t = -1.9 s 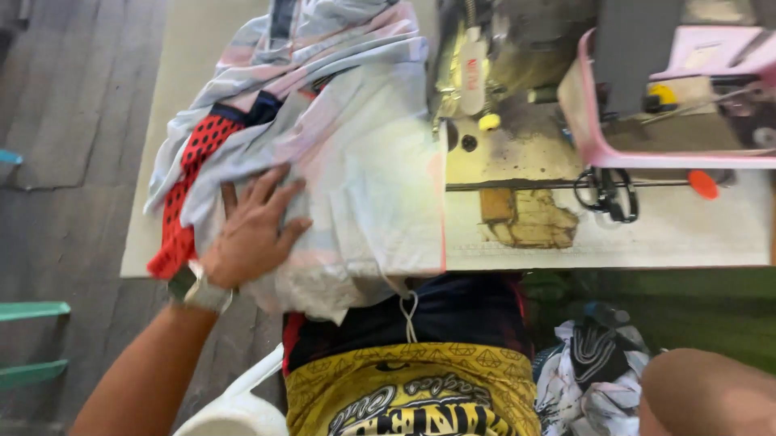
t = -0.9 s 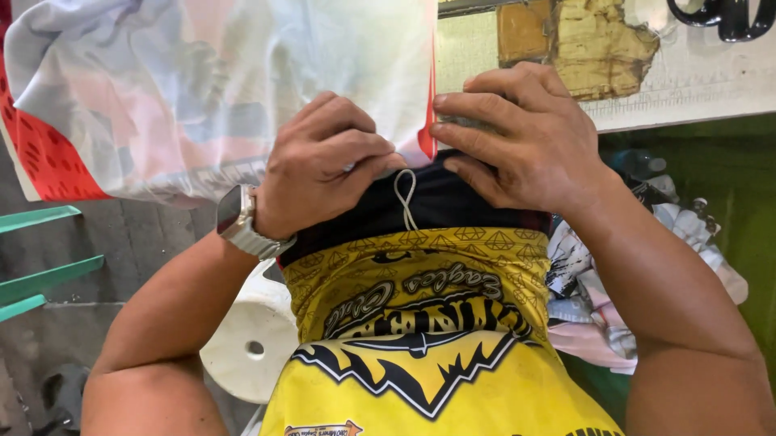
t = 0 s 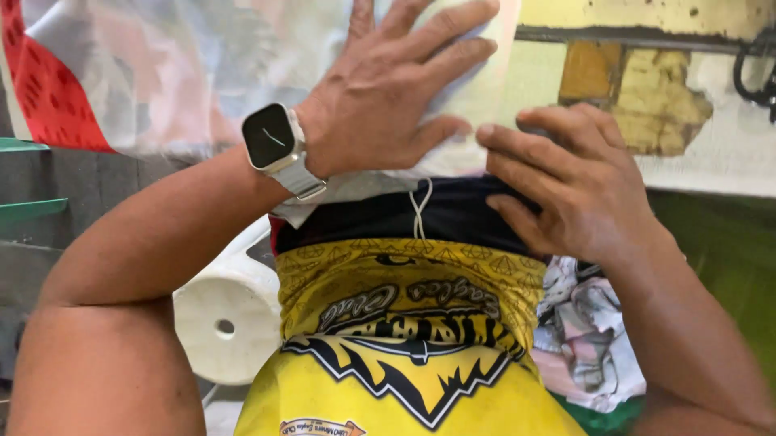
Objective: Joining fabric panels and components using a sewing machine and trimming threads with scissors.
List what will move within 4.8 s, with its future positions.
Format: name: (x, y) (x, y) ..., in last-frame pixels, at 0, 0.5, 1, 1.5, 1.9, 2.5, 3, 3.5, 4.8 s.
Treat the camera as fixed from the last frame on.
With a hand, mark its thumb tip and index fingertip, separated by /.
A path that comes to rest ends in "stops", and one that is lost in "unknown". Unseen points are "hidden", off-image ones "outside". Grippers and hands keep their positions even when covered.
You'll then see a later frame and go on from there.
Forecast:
pale printed jersey with red dotted panel: (249, 79) (258, 15) outside outside (272, 19) (289, 10) (288, 14) (268, 14) outside
left hand: (468, 128)/(480, 59) (464, 95)/outside (483, 4)/outside (502, 11)/outside (477, 93)/(458, 59) (491, 64)/(467, 60) (489, 67)/(454, 60) (465, 71)/(488, 3) outside
right hand: (483, 191)/(480, 157) (481, 178)/(491, 113) (497, 107)/(510, 26) (501, 134)/(496, 51) (501, 139)/(503, 69) (504, 134)/(508, 64) (496, 134)/(508, 67) (495, 126)/(502, 53) (520, 26)/outside

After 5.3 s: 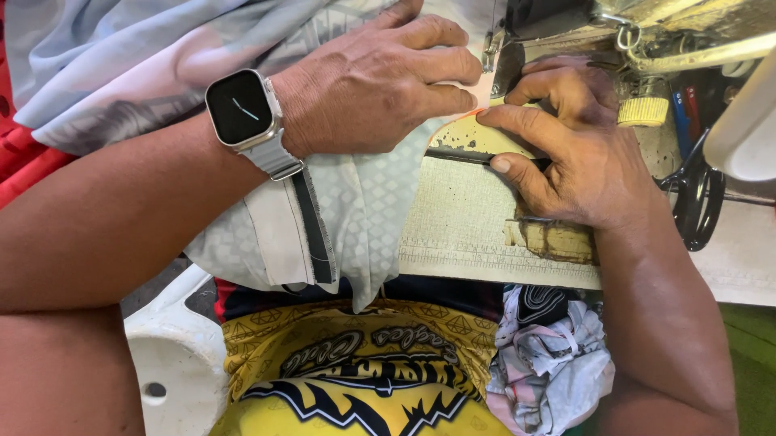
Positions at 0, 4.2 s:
pale printed jersey with red dotted panel: (267, 109) (349, 206)
left hand: (445, 91)/(465, 100) (378, 146)/(350, 140)
right hand: (495, 160)/(485, 112) (528, 235)/(551, 211)

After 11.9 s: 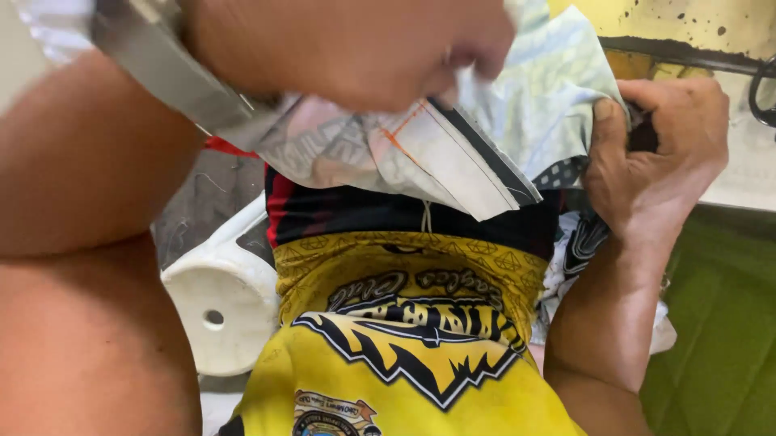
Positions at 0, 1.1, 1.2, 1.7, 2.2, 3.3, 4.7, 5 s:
pale printed jersey with red dotted panel: (424, 121) (433, 120) (440, 119) (404, 99) (410, 100) (422, 88) (418, 114) (402, 101)
left hand: (437, 72)/(478, 74) (416, 123)/(434, 111) (423, 114)/(412, 127) (411, 139)/(413, 147) (426, 148)/(429, 148) (452, 162)/(457, 158) (391, 197)/(395, 203) (415, 208)/(426, 206)
right hand: (613, 92)/(617, 103) (503, 200)/(503, 180) (477, 182)/(481, 150) (457, 213)/(463, 156) (471, 206)/(463, 159) (491, 180)/(490, 153) (490, 178)/(475, 208) (474, 170)/(460, 170)

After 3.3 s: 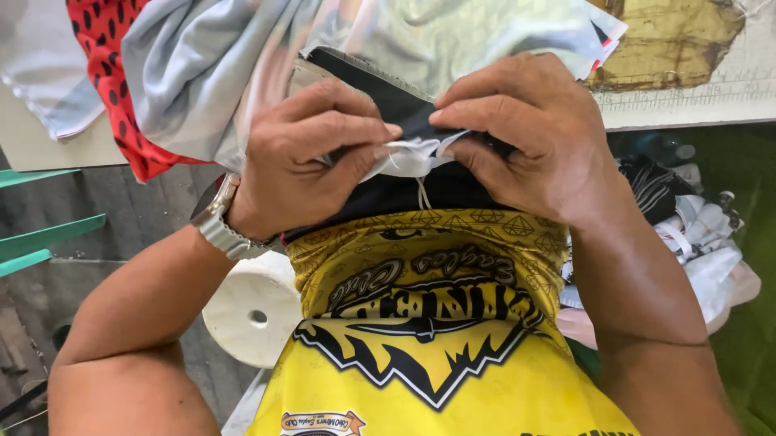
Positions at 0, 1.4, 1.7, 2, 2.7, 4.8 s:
pale printed jersey with red dotted panel: (339, 67) (347, 95) (331, 84) (320, 68) (307, 67) hidden
left hand: (392, 138)/(396, 133) (344, 185)/(350, 191) (371, 193)/(384, 188) (348, 160)/(369, 160) (267, 78)/(262, 25) unknown
right hand: (442, 148)/(435, 119) (439, 147)/(430, 182) (423, 141)/(415, 144) (436, 131)/(438, 110) (505, 82)/(448, 97) unknown

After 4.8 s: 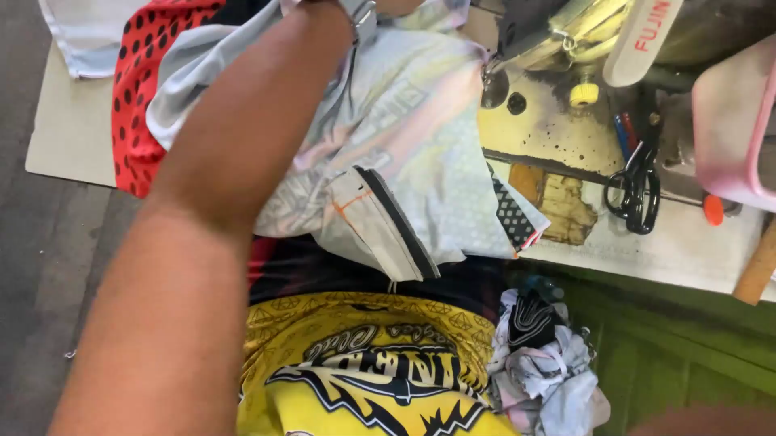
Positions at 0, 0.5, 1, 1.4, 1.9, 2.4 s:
pale printed jersey with red dotted panel: hidden hidden (359, 123) (378, 141) (352, 151) (346, 160)
large black scissors: (639, 176) (645, 168) (669, 185) (570, 290) (470, 248) (382, 228)

